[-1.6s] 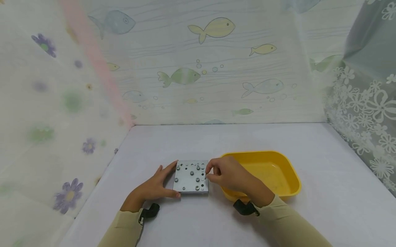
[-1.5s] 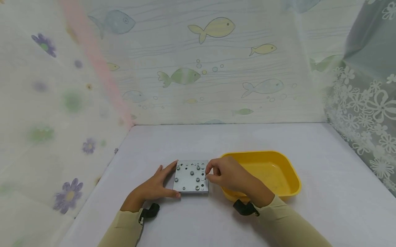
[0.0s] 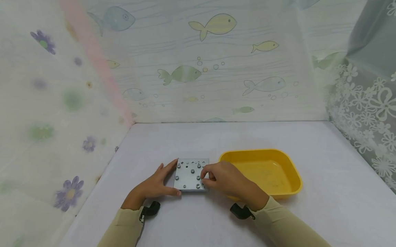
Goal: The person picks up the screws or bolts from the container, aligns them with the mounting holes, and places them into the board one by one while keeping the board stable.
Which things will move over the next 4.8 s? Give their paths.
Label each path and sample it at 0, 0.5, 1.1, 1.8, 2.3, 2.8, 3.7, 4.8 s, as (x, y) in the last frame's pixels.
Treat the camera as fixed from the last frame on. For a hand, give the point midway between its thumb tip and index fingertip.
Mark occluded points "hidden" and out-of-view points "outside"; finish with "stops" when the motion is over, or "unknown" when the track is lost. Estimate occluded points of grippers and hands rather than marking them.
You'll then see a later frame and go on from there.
right hand: (200, 181) (200, 181) (200, 183) (201, 183) (201, 183) (201, 183) (202, 177) (217, 160)

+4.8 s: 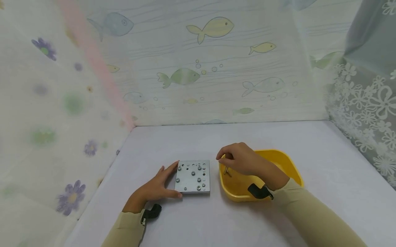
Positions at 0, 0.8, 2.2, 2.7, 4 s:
right hand: (217, 162) (223, 161) (228, 169) (227, 170) (230, 173)

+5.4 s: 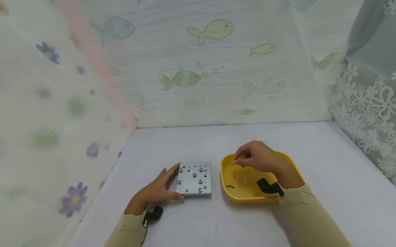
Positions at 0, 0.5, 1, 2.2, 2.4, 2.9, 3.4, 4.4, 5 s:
slim silver screw: (233, 164) (229, 163) (224, 164) (216, 170) (212, 169) (199, 163) (189, 166) (188, 168) (188, 169)
right hand: (234, 162) (229, 163) (225, 163) (216, 170) (212, 169) (199, 163) (189, 163) (186, 166) (186, 168)

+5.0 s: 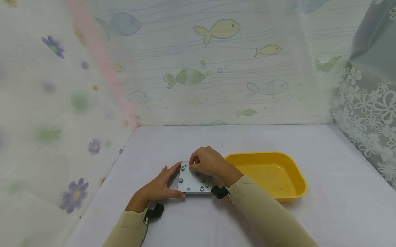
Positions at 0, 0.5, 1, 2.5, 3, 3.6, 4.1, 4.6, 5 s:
right hand: (189, 167) (189, 169) (189, 170) (191, 171) (191, 171) (195, 168) (203, 164) (214, 161) (220, 163)

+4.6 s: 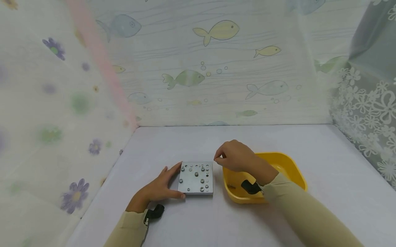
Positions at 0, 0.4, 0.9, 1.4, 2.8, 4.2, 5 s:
short silver screw: (231, 187) (231, 187) (231, 187) (231, 187) (232, 184) (229, 169) (227, 165)
right hand: (214, 161) (219, 163) (227, 168) (232, 177) (229, 181) (228, 170) (227, 165)

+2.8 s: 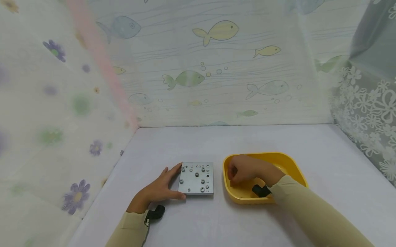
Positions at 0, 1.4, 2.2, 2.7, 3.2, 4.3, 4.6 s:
short silver screw: (232, 185) (229, 169) (227, 165) (217, 166) (208, 170) (207, 173) (207, 174)
right hand: (230, 181) (228, 170) (227, 165) (216, 167) (208, 170) (205, 174) (206, 175)

